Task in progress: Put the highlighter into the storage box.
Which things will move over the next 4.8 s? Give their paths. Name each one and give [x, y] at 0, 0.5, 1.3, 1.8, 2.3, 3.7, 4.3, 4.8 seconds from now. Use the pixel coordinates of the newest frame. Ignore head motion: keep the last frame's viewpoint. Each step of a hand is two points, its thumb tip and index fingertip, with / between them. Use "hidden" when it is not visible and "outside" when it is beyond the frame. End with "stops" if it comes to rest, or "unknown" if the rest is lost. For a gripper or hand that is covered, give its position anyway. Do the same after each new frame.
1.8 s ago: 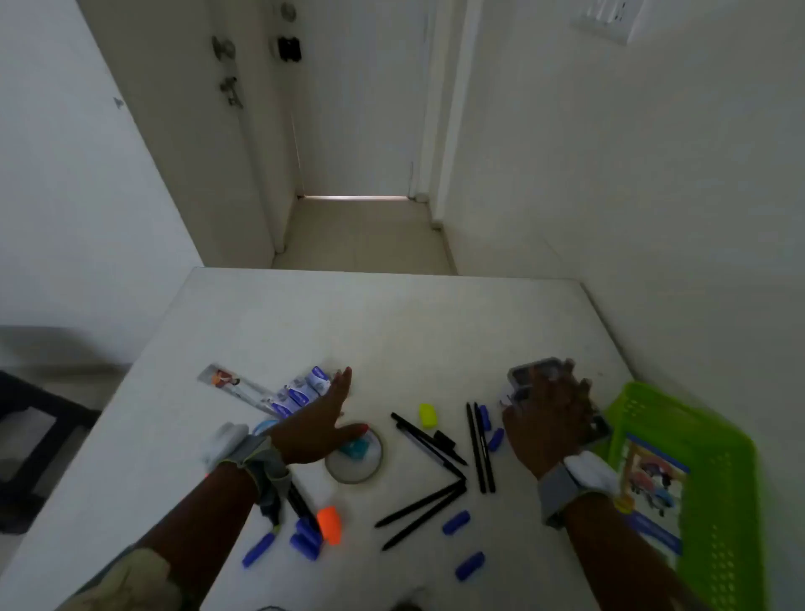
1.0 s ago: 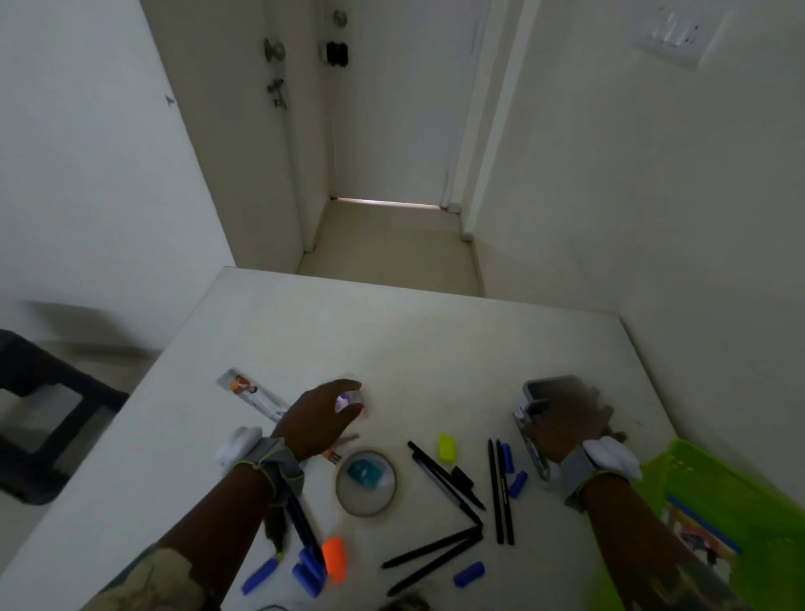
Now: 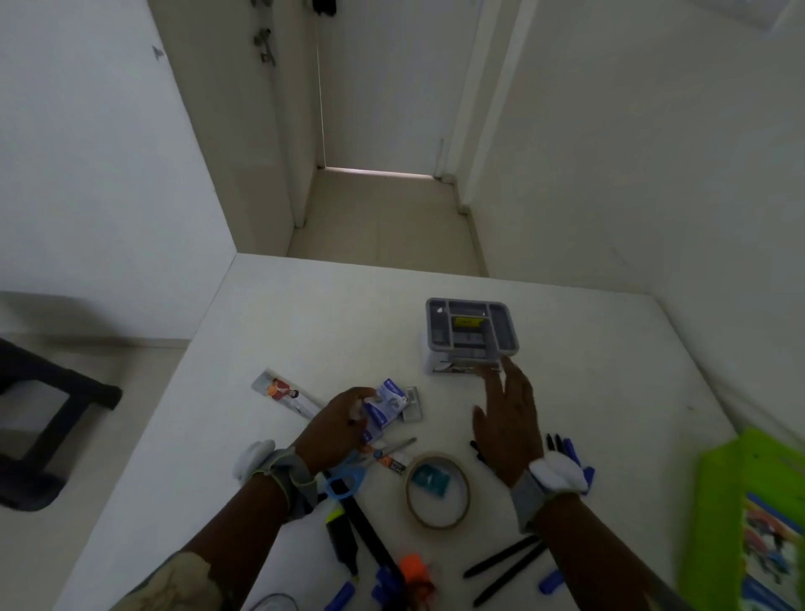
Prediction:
yellow highlighter with black body: [341, 535] [341, 535] [341, 535] [337, 530] [364, 510] [461, 371] [456, 358] [470, 348]
yellow highlighter cap: [504, 442] [504, 442] [504, 442] [476, 400] [473, 405] [487, 352] [470, 337] [483, 328]
left hand: [365, 421]/[374, 393] [342, 406]/[344, 382] [339, 401]/[344, 385] [335, 538]/[359, 511] [372, 518]/[380, 484] [482, 397]/[466, 378] [481, 392]/[462, 369] [497, 372]/[475, 358]
right hand: [478, 412]/[483, 367] [531, 452]/[537, 426] [492, 441]/[497, 412] [470, 400]/[483, 391] [478, 395]/[476, 392] [506, 346]/[506, 347] [483, 339]/[477, 333] [494, 330]/[489, 323]

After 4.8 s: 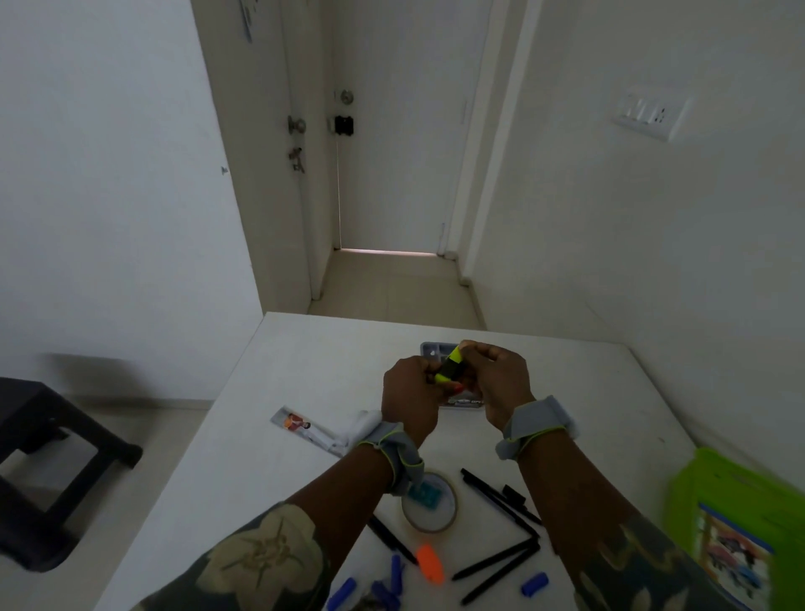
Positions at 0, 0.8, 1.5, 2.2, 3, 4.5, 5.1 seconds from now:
yellow highlighter with black body: [448, 370] [456, 350] [439, 364] [443, 347] [440, 335] [458, 361] [447, 392]
yellow highlighter cap: [457, 354] [456, 336] [441, 353] [471, 322] [449, 311] [458, 335] [453, 371]
left hand: [462, 378]/[447, 372] [450, 382]/[444, 357] [440, 365]/[433, 350] [433, 344]/[455, 350] [435, 329]/[460, 334] [456, 385]/[459, 314] [447, 411]/[432, 338]
right hand: [460, 350]/[457, 346] [460, 329]/[457, 339] [454, 346]/[450, 353] [483, 318]/[473, 318] [433, 359]/[454, 303] [452, 390]/[457, 328] [438, 415]/[450, 369]

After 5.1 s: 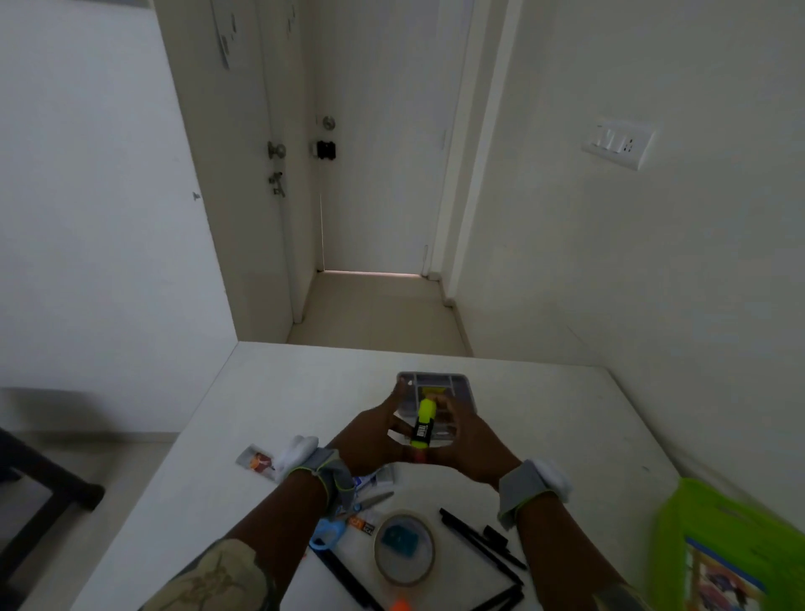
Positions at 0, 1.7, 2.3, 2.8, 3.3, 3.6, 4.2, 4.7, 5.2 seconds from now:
yellow highlighter with black body: [423, 432] [430, 460] stops
yellow highlighter cap: [428, 409] [448, 451] stops
orange highlighter with black body: hidden hidden [376, 410] [405, 395] [407, 394] [406, 394] [413, 404] [457, 482] [433, 479]
orange highlighter cap: [400, 605] hidden [430, 410] [432, 366] [421, 373] [411, 375] [420, 382] [434, 426] [446, 462]

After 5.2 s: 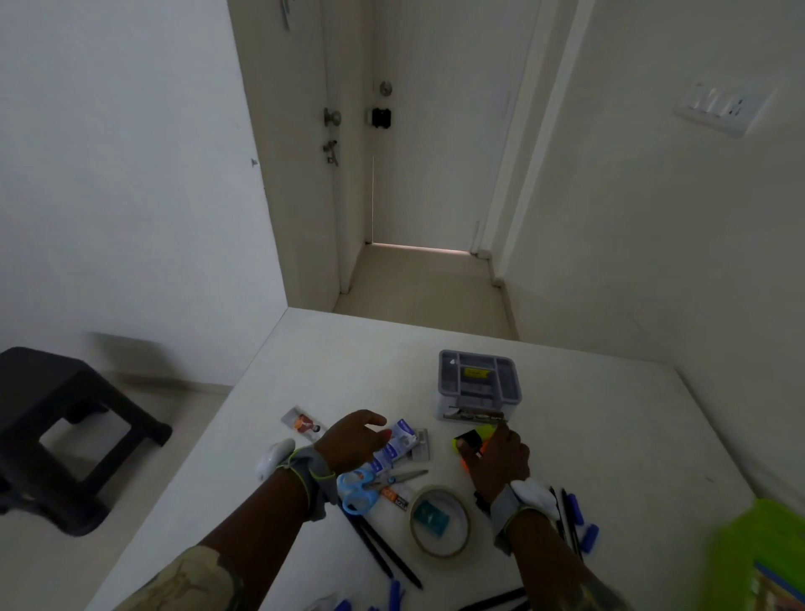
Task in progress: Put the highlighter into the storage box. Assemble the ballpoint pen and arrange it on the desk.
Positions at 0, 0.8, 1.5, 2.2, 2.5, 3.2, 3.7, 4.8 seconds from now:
black ballpoint pen: [390, 551] [390, 551] [390, 551] [398, 530] [403, 520] [448, 388] [451, 387] [492, 425]
blue pen cap: [395, 595] [395, 595] [395, 595] [438, 564] [459, 550] [502, 380] [492, 378] [512, 422]
left hand: [389, 431]/[383, 422] [342, 447]/[343, 439] [382, 454]/[371, 458] unknown
right hand: [446, 430]/[492, 430] [404, 459]/[395, 449] [386, 504]/[404, 489] unknown

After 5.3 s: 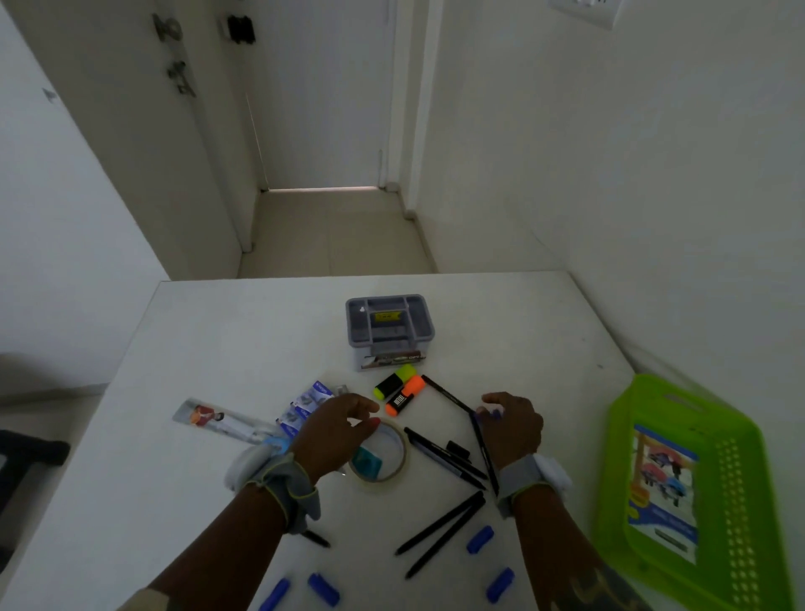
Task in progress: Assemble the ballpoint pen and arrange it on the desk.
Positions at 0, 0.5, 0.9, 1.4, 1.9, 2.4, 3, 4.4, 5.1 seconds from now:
black ballpoint pen: [448, 394] [448, 394] [448, 394] [448, 394] [448, 394] [448, 394] [448, 394] [448, 394] [453, 364]
blue pen cap: [447, 394] [473, 424] stops
black and grey pen: [447, 464] [447, 464] [447, 464] [435, 448] [376, 382] [377, 358] [369, 350] [503, 360] [477, 361]
black pen cap: [458, 450] [458, 450] [460, 435] [456, 414] [450, 386] [430, 361] [447, 345] hidden [508, 385]
left hand: [375, 419]/[380, 408] [375, 420]/[379, 411] [385, 422]/[388, 412] [392, 403]/[396, 394] [355, 357]/[367, 351] [351, 339]/[370, 335] [348, 332]/[357, 325] [365, 362]/[366, 368] [371, 379]/[378, 379]
right hand: [484, 411]/[482, 406] [473, 455]/[455, 436] [468, 441]/[459, 426] [429, 507]/[443, 478] [436, 379]/[436, 366] [441, 359]/[441, 350] [452, 347]/[452, 337] [504, 380]/[508, 390] [464, 369]/[463, 364]

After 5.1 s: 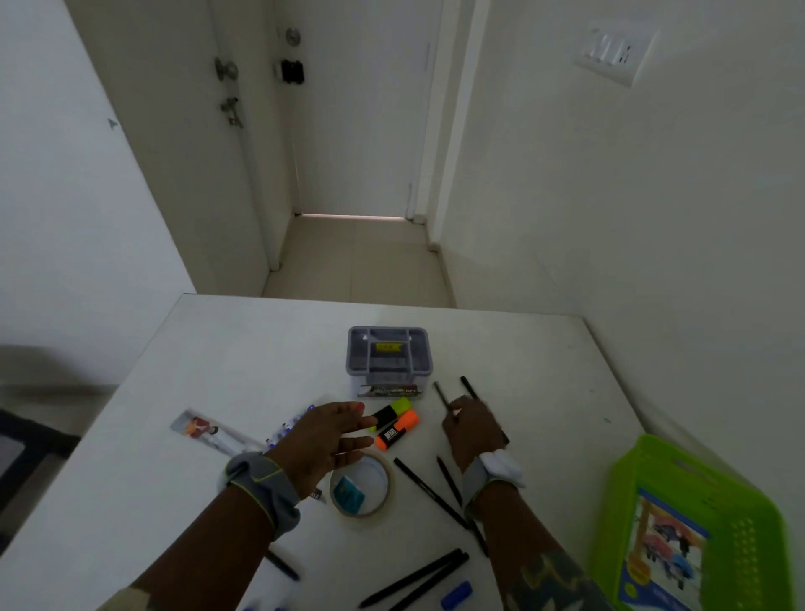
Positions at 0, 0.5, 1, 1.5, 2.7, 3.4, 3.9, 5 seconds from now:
black ballpoint pen: [445, 401] [489, 392] [484, 405] [484, 405] hidden hidden hidden hidden
black ballpoint pen: [482, 499] [482, 499] [472, 488] [462, 477] [356, 390] [355, 397] [361, 391] [403, 390]
blue pen cap: [492, 467] [492, 467] hidden hidden [424, 388] [446, 338] [427, 340] [483, 378]
left hand: [357, 408]/[366, 409] [343, 419]/[353, 417] [376, 418]/[383, 417] [374, 413]/[380, 407] [379, 382]/[395, 377] [381, 387]/[393, 374] [382, 386]/[392, 370] [383, 394]/[383, 368]
right hand: [458, 407]/[458, 402] [503, 419]/[506, 400] [478, 437]/[488, 436] [470, 451]/[469, 463] [434, 392]/[418, 387] [437, 343]/[435, 334] [426, 338]/[429, 323] [474, 379]/[470, 368]

